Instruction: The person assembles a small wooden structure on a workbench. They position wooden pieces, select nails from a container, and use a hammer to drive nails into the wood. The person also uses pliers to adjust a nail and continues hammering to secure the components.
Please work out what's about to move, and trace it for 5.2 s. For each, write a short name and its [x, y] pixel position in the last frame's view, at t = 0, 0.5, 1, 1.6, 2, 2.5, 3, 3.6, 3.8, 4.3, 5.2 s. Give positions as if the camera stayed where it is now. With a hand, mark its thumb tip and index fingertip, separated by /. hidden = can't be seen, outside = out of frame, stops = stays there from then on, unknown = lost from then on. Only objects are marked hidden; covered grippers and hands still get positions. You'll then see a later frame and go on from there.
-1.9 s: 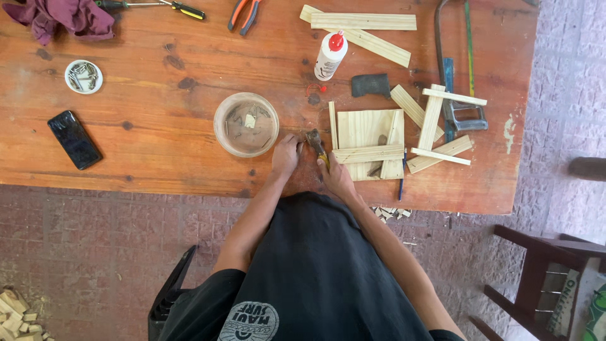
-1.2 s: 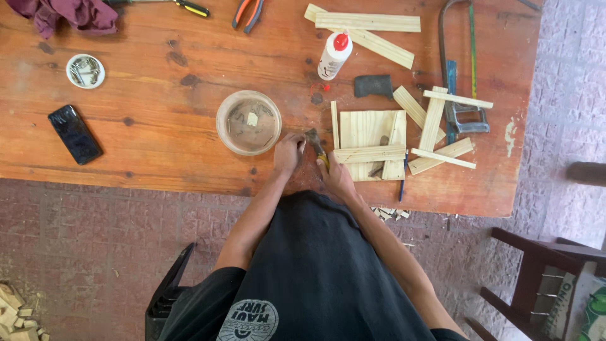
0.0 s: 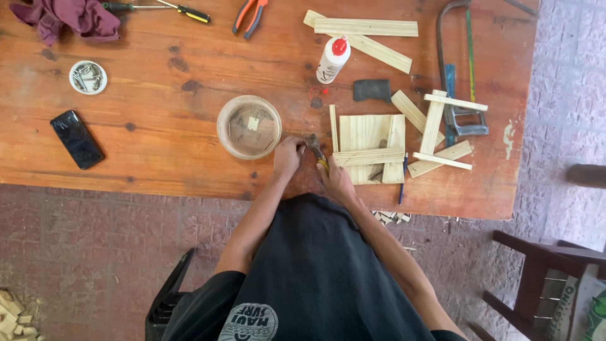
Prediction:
ball-peen hammer with yellow handle: [319, 154] [322, 155] [374, 138] [371, 134] [374, 146] stops
orange-handled pliers: [253, 9] [253, 9] [253, 9] [253, 9] [253, 9] [253, 9] [253, 9] [253, 9] [253, 9] [323, 111] [361, 174]
small metal nail: [301, 146] [303, 146] [325, 148] [344, 153] [351, 158] [352, 158] [352, 154] hidden hidden hidden hidden
left hand: [305, 146]/[305, 145] [304, 147]/[304, 147] [323, 152]/[322, 147] [342, 157]/[341, 153] [350, 159]/[348, 156] [351, 158]/[352, 154] [352, 156]/[352, 153] [304, 143]/[304, 147] [310, 138]/[309, 140] [314, 142]/[314, 140] [349, 164]/[345, 162]
right hand: [318, 164]/[324, 163] [321, 167]/[327, 165] [368, 156]/[376, 150] [360, 154]/[369, 149] [354, 163]/[351, 164] [356, 158]/[351, 162] [357, 158]/[355, 165] [326, 90]/[332, 91] [318, 87]/[335, 91] [328, 135]/[329, 125] [357, 196]/[358, 190]

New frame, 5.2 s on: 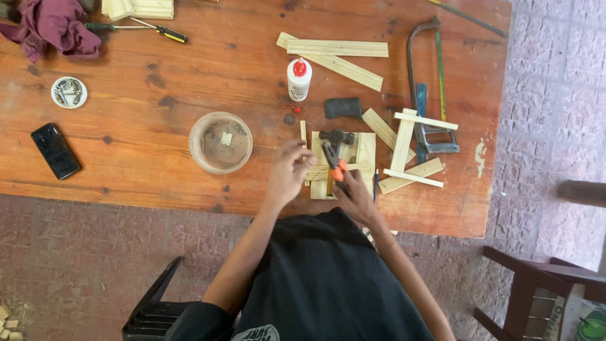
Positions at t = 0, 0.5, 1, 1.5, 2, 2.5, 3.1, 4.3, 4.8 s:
orange-handled pliers: [336, 170] [343, 161] [343, 156] [345, 165] [351, 165] [344, 167] [333, 184] [419, 191] [415, 187]
small metal nail: hidden [315, 154] [313, 157] [314, 163] [317, 168] hidden hidden hidden hidden
left hand: [316, 159]/[313, 158] [312, 155]/[313, 153] [311, 161]/[311, 158] [302, 168]/[307, 163] [305, 170]/[312, 167] [309, 177]/[315, 170] [309, 176]/[309, 185] [340, 153]/[329, 145] [337, 153]/[342, 164]
right hand: [329, 190]/[333, 185] [353, 189]/[358, 175] [360, 187]/[361, 173] [365, 196]/[373, 179] [373, 180]/[376, 170] [369, 184]/[371, 173] [347, 213]/[348, 195] [366, 211]/[363, 207] [349, 198]/[350, 188]

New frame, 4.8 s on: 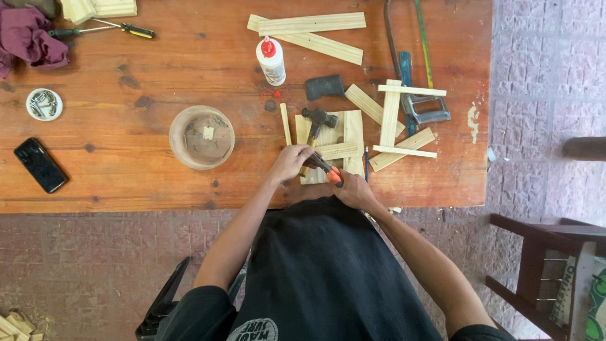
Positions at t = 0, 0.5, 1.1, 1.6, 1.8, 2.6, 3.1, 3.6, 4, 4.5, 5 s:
orange-handled pliers: [330, 171] [318, 175] [331, 162] [332, 160] [333, 161] [336, 159] [333, 162] [328, 169] [321, 175] [315, 189] [312, 191]
left hand: [315, 147]/[321, 156] [303, 150]/[311, 157] [301, 150]/[299, 143] [299, 150]/[301, 145] [299, 151]/[302, 146] [298, 154]/[300, 150] [299, 156]/[305, 145] [299, 151]/[303, 157] [297, 150]/[300, 161] [302, 154]/[292, 176] [299, 157]/[291, 180]
right hand: [332, 190]/[334, 180] [318, 191]/[323, 179] [333, 179]/[344, 162] [338, 179]/[346, 155] [337, 177]/[346, 155] [346, 169]/[352, 154] [337, 177]/[347, 162] [332, 185]/[340, 172] [327, 194]/[330, 182] [321, 211]/[320, 207] [319, 213]/[320, 208]

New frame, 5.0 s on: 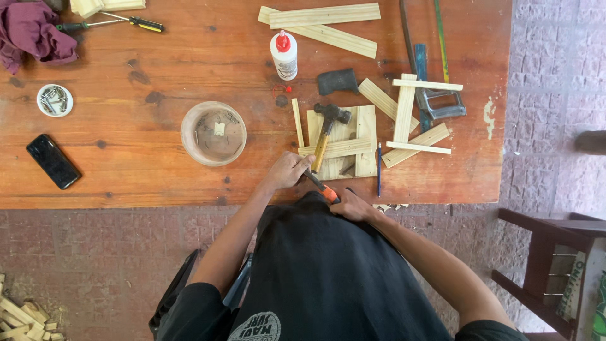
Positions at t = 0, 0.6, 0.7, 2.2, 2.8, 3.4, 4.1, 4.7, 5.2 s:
ball-peen hammer with yellow handle: [326, 129] [326, 129] [326, 129] [326, 129] [326, 129] [326, 129] [326, 129] [336, 128] [336, 139]
orange-handled pliers: [326, 189] [334, 174] [334, 174] [268, 141] [272, 146] stops
wooden slat joined to a thin rail (L-shape): [331, 149] [331, 149] [331, 149] [331, 149] [336, 151] [341, 162] [345, 165] stops
left hand: [312, 155]/[303, 178] [308, 149]/[312, 151] [310, 150]/[312, 150] [267, 150]/[268, 150] [306, 148]/[305, 145] [312, 153]/[310, 151] [320, 160]/[318, 159] [322, 172]/[321, 167] [351, 146]/[353, 147]
right hand: [332, 211]/[333, 206] [338, 196]/[335, 186] [338, 195]/[335, 184] [267, 162]/[281, 149] [358, 164]/[360, 138] [369, 170]/[369, 153] [381, 170]/[379, 152] [333, 141]/[337, 137] [336, 163]/[342, 146]

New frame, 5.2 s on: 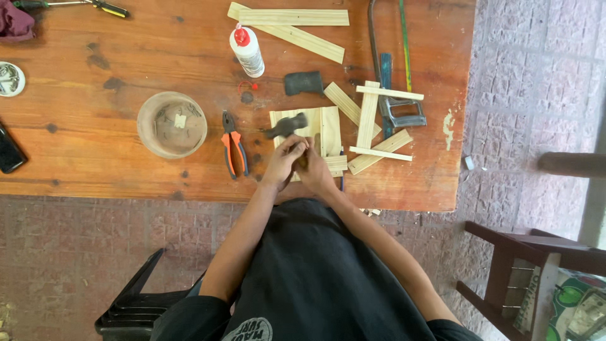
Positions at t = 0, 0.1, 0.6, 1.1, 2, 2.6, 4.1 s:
ball-peen hammer with yellow handle: [294, 136] [281, 137] [254, 151] [265, 153] [263, 153] [263, 154] [261, 149]
wooden slat joined to a thin rail (L-shape): [329, 164] [329, 164] [329, 164] [329, 164] [329, 164] [329, 164] [304, 165]
thin wooden rail: [322, 135] [322, 135] [326, 136] [336, 132] stops
left hand: [307, 144]/[310, 145] [292, 137]/[296, 137] [264, 150]/[267, 153] [276, 151]/[278, 155] [274, 151]/[275, 154] [275, 153]/[276, 156] [271, 144]/[274, 148]
right hand: [292, 160]/[299, 144] [292, 156]/[291, 150] [319, 145]/[333, 144] [332, 141]/[345, 142] [330, 145]/[341, 149] [330, 143]/[339, 146] [346, 171]/[336, 155]

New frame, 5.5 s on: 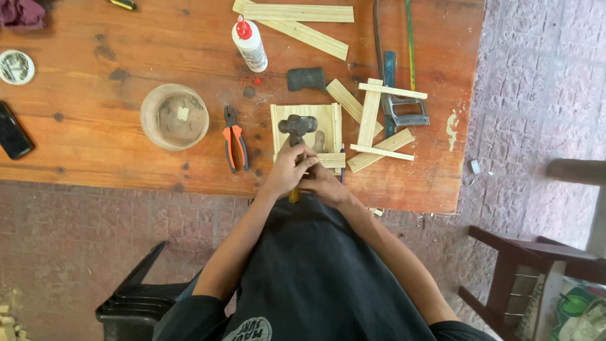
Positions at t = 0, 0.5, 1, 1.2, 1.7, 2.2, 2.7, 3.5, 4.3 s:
ball-peen hammer with yellow handle: [296, 141] [333, 146] [371, 166] [372, 168] [364, 170] [357, 171] [357, 170] [356, 171] [362, 171]
small metal nail: hidden [299, 149] [334, 157] [339, 158] [338, 159] hidden hidden [338, 158] [340, 157]
left hand: [318, 159]/[315, 154] [305, 150]/[303, 144] [335, 161]/[335, 156] [337, 162]/[339, 158] stops
right hand: [293, 182]/[293, 156] [331, 160]/[330, 150] [365, 173]/[367, 178] [367, 176]/[371, 180] [360, 179]/[366, 171] [354, 183]/[361, 174] [354, 181]/[361, 173] [352, 183]/[360, 176] [357, 182]/[365, 181]

